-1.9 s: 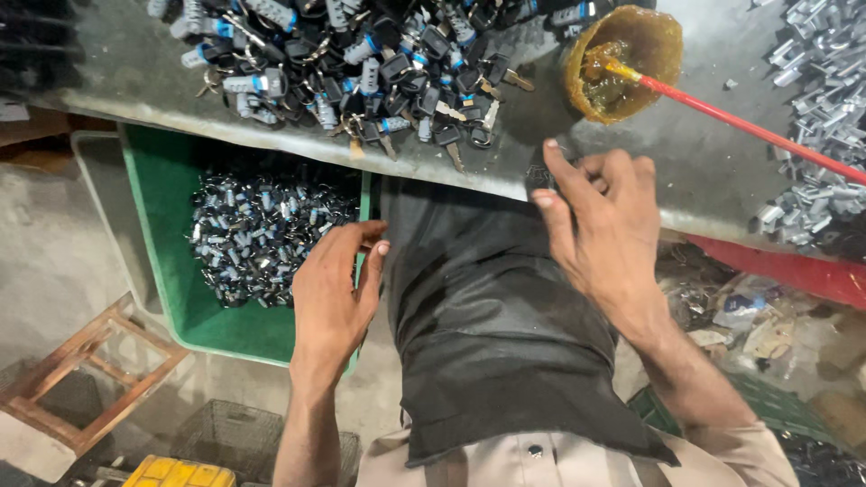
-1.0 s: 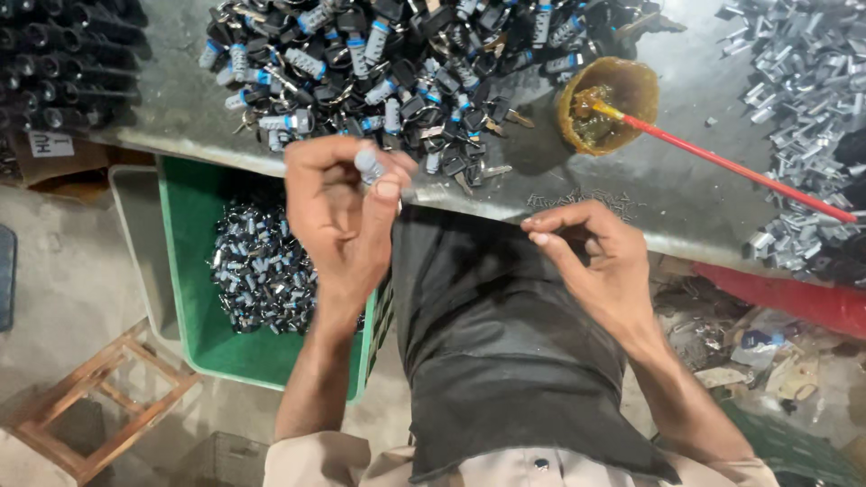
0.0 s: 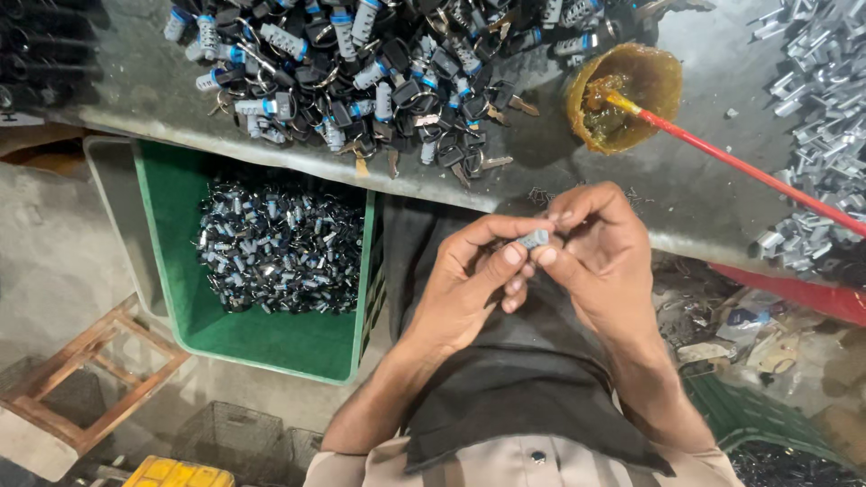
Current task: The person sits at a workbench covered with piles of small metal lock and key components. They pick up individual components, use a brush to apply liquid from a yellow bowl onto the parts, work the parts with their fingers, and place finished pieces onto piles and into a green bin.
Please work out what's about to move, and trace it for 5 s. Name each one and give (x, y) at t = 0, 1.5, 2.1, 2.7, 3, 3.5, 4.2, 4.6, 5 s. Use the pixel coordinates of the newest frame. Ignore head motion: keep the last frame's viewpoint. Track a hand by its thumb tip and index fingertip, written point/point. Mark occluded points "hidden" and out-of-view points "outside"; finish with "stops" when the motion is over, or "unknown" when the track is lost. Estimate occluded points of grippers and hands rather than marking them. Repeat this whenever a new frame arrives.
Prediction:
red-handled brush: (737, 162) (737, 162) (737, 162) (737, 162) (737, 162) (737, 162) (737, 162) (737, 162) (782, 150)
grey lock cylinder with keys: (428, 152) (428, 152) (418, 164) (472, 220) (504, 245) (475, 243) (510, 241) (526, 257) (567, 133)
left hand: (521, 248)/(543, 226) (345, 228)/(340, 221) (423, 170)/(411, 157) (472, 217)/(494, 218) (509, 251)/(515, 227) (480, 250)/(493, 224) (501, 257)/(513, 231) (512, 258)/(534, 235) (539, 154)/(560, 144)
right hand: (548, 254)/(573, 223) (569, 206)/(569, 174) (511, 224)/(515, 211) (565, 227)/(574, 223) (549, 240)/(560, 227) (532, 255)/(542, 241) (525, 254)/(542, 244) (538, 270)/(572, 222) (796, 168)/(793, 160)

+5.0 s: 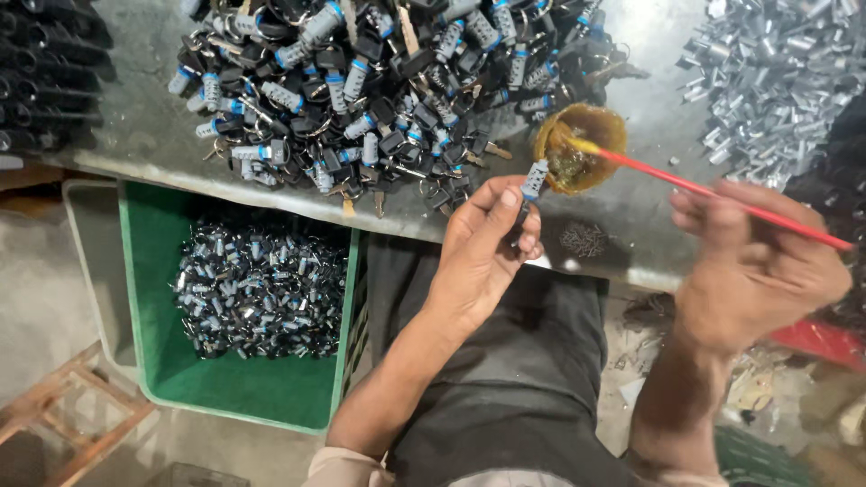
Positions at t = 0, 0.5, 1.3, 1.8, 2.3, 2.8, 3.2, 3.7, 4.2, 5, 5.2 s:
grey lock cylinder with keys: (534, 180) (488, 243) hidden hidden hidden hidden hidden hidden hidden hidden hidden
grey lock cylinder with keys: (369, 149) (369, 149) (378, 148) (496, 267) (482, 257) (492, 256) (500, 259) (503, 263) (508, 271) (527, 278) (537, 209)
left hand: (511, 198)/(529, 189) (469, 249)/(500, 242) (384, 159)/(365, 150) (501, 271)/(502, 265) (494, 260)/(481, 261) (492, 262)/(510, 247) (493, 270)/(506, 255) (491, 271)/(507, 259) (499, 276)/(517, 262) (508, 283)/(526, 262) (516, 227)/(527, 213)
right hand: (728, 209)/(727, 203) (663, 218)/(657, 197) (512, 266)/(502, 243) (529, 284)/(536, 271) (512, 278)/(516, 267) (525, 268)/(537, 258) (516, 275)/(526, 264) (516, 280)/(523, 267) (526, 281)/(536, 271) (570, 276)/(610, 217) (675, 200)/(715, 178)

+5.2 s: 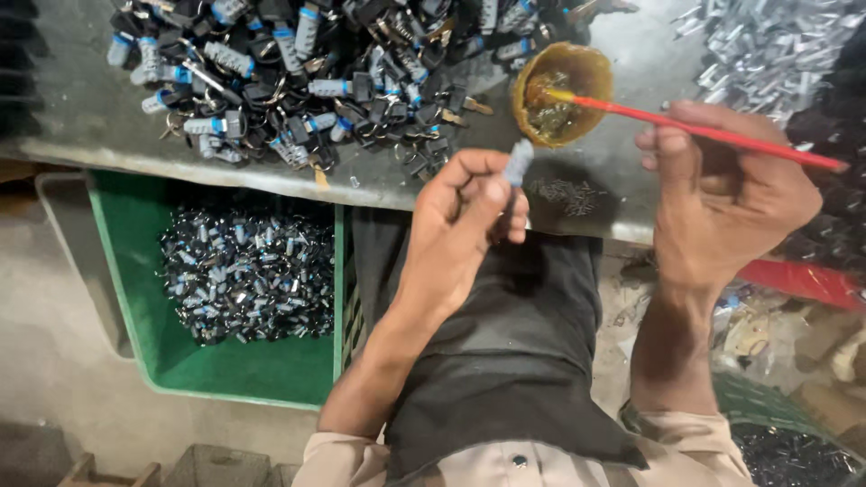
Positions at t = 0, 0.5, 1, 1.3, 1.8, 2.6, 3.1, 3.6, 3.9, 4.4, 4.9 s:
red-handled brush: (695, 129) (709, 124) (651, 173) (651, 173) (651, 173) (651, 173) (680, 153) (703, 144) (654, 135) stops
grey lock cylinder with keys: (327, 88) (327, 88) (327, 88) (380, 141) (462, 223) (491, 237) (528, 155) (532, 151) (374, 257) hidden hidden
grey lock cylinder with keys: (341, 129) (341, 129) (341, 129) (341, 129) (341, 129) (341, 129) (341, 129) (341, 129) (341, 129) (341, 129) (353, 161)
left hand: (498, 185)/(510, 170) (493, 182)/(517, 177) (304, 182)/(298, 164) (327, 91)/(329, 69) (440, 211)/(476, 226) (481, 245)/(499, 227) (502, 177)/(517, 163) (501, 168)/(523, 159) (341, 263)/(355, 243) (355, 194)/(341, 172) (359, 165)/(343, 145)
right hand: (667, 145)/(709, 117) (711, 136)/(703, 125) (484, 229)/(477, 192) (486, 226)/(474, 209) (525, 223)/(535, 226) (504, 248)/(520, 234) (687, 153)/(698, 150) (741, 148)/(737, 137) (560, 222)/(557, 195) (486, 234)/(472, 199) (523, 236)/(529, 228)

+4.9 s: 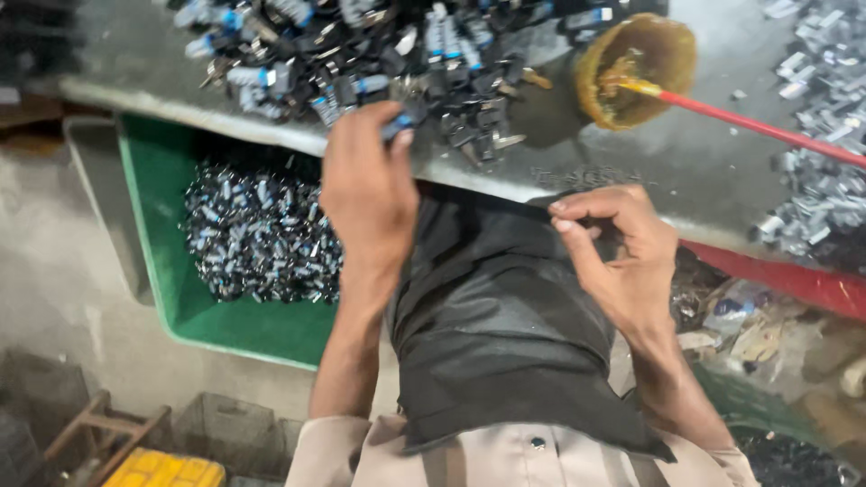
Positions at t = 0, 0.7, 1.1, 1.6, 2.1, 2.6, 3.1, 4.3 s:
red-handled brush: (740, 122) (740, 122) (740, 122) (740, 122) (740, 122) (771, 142) (776, 110) (740, 100)
grey lock cylinder with keys: (396, 127) (525, 210) (527, 220) (529, 216) (541, 208) (580, 115) (462, 253) hidden
left hand: (402, 132)/(388, 109) (508, 219)/(530, 202) (508, 220)/(533, 211) (509, 219)/(536, 207) (518, 221)/(541, 201) (540, 128)/(566, 121) (448, 237)/(466, 215) (519, 218)/(517, 214)
right hand: (563, 221)/(571, 213) (540, 226)/(558, 220) (541, 231)/(557, 219) (542, 229)/(561, 222) (621, 221)/(646, 156) (828, 154)/(822, 149) (811, 119)/(797, 119) (542, 228)/(552, 215)

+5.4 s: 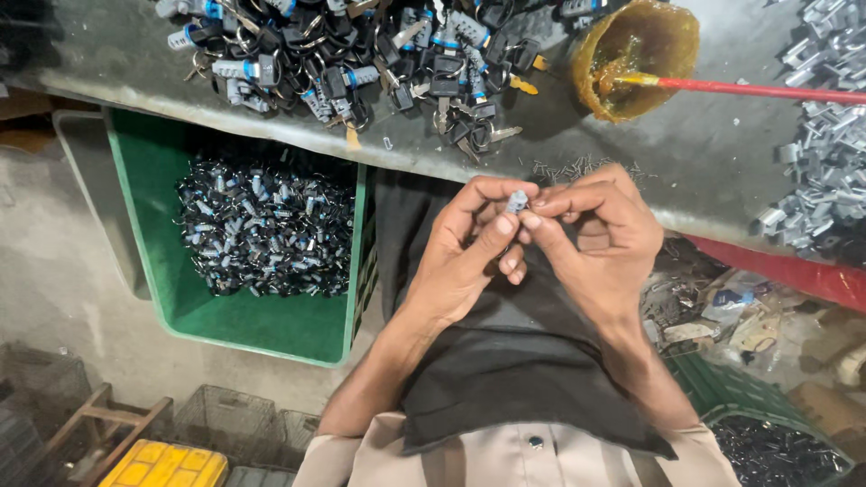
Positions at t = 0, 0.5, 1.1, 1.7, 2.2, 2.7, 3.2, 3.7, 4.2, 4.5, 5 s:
red-handled brush: (741, 89) (741, 89) (784, 132) (741, 123) (741, 123) (741, 123) (741, 123) (759, 137) (789, 128) (741, 108) (741, 108)
grey lock cylinder with keys: (516, 204) (531, 199) (579, 114) hidden hidden hidden hidden hidden hidden hidden hidden
grey lock cylinder with keys: hidden hidden hidden hidden (441, 93) (516, 204) (521, 219) (560, 148) (574, 127) (415, 258) hidden
left hand: (510, 220)/(527, 194) (513, 219)/(535, 191) (542, 132)/(568, 125) (355, 174)/(354, 140) (452, 104)/(428, 82) (505, 216)/(523, 192) (510, 228)/(530, 209) (534, 168)/(544, 150) (534, 146)/(559, 137) (399, 253)/(409, 236) (478, 77)/(487, 51)
right hand: (530, 214)/(547, 207) (635, 185)/(681, 136) (846, 137)/(838, 135) (519, 201)/(520, 164) (529, 215)/(531, 201) (527, 224)/(543, 211) (534, 234)/(553, 221) (732, 154)/(791, 130) (803, 125)/(790, 124) (615, 207)/(610, 181) (530, 210)/(532, 174)

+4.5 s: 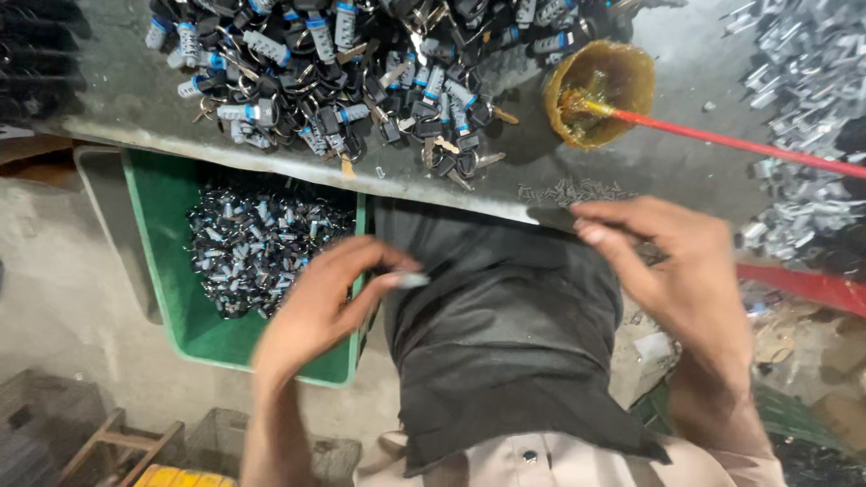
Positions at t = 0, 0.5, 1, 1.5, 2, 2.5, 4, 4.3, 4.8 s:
grey lock cylinder with keys: hidden hidden (391, 167) (475, 240) (490, 201) (502, 229) hidden hidden hidden
left hand: (394, 276)/(404, 259) (463, 109)/(469, 85) (415, 174)/(419, 161) (509, 253)/(510, 252) (502, 209)/(496, 192) (492, 244)/(508, 223) (347, 279)/(352, 250) (437, 122)/(413, 93) (435, 97)/(438, 68)
right hand: (598, 226)/(592, 202) (521, 230)/(520, 196) (514, 222)/(507, 204) (526, 256)/(540, 243) (534, 219)/(543, 211) (515, 240)/(530, 232) (529, 236)/(528, 201) (510, 226)/(507, 191) (513, 217)/(514, 207)

